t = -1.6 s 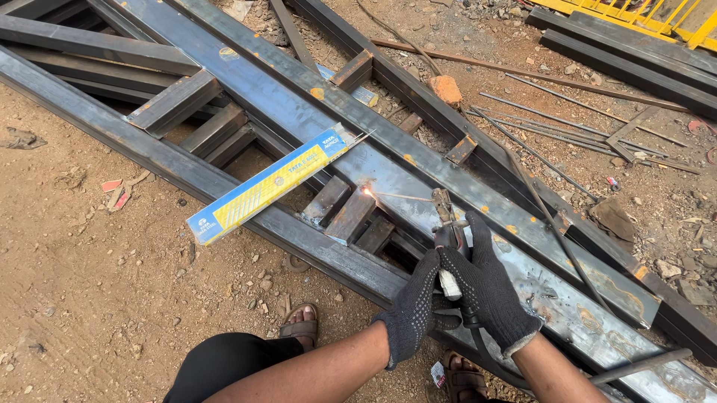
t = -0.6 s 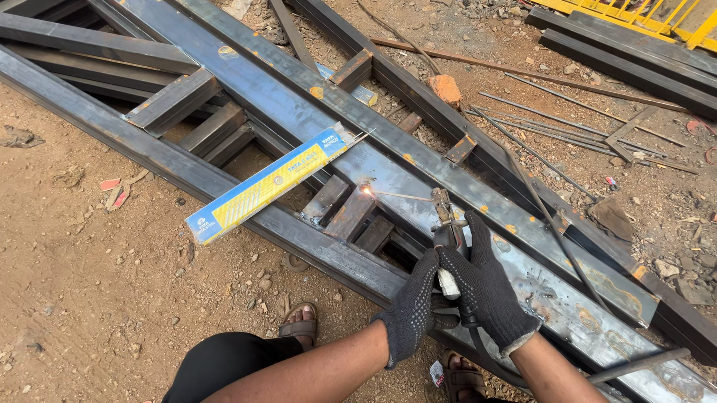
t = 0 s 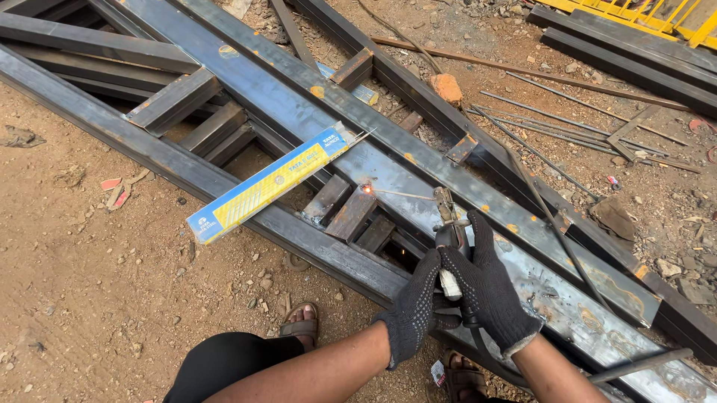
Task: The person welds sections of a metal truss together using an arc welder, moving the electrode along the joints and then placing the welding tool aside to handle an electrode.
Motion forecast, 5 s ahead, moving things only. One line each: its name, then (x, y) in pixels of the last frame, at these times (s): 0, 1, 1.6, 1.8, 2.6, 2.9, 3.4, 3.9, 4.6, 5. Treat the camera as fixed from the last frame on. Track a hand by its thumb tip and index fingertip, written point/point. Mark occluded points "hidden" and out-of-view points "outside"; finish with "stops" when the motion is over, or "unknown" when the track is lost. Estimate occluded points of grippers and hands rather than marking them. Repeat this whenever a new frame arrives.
left hand: (432, 253)/(455, 263) (433, 255)/(456, 266) (431, 256)/(450, 268) (433, 249)/(459, 262) (432, 254)/(438, 264) (433, 254)/(450, 265) stops

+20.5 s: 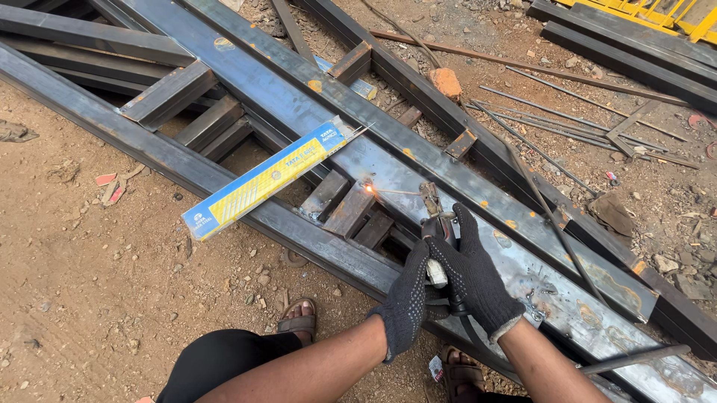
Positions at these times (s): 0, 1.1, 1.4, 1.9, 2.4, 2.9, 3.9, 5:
left hand: (420, 245)/(447, 265) (420, 246)/(434, 255) (422, 244)/(447, 262) (423, 245)/(447, 266) (420, 246)/(425, 254) (422, 244)/(445, 259) (418, 244)/(444, 259) (418, 246)/(445, 266)

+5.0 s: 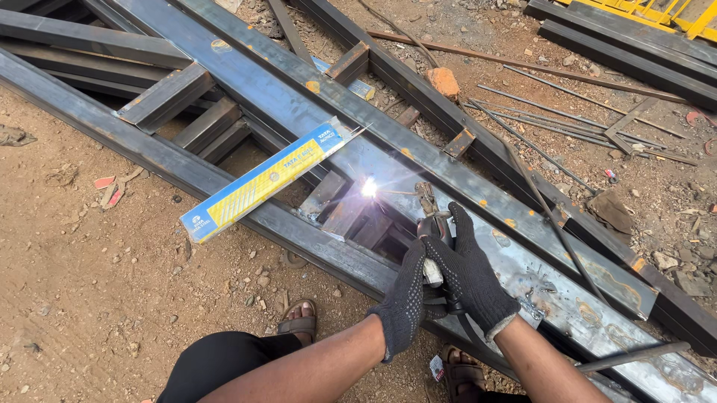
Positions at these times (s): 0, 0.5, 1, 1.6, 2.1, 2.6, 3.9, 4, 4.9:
left hand: (417, 246)/(444, 266) (420, 245)/(439, 250) (417, 244)/(425, 254) (422, 241)/(447, 253) (419, 244)/(440, 260) (419, 243)/(433, 254) (419, 244)/(441, 261) stops

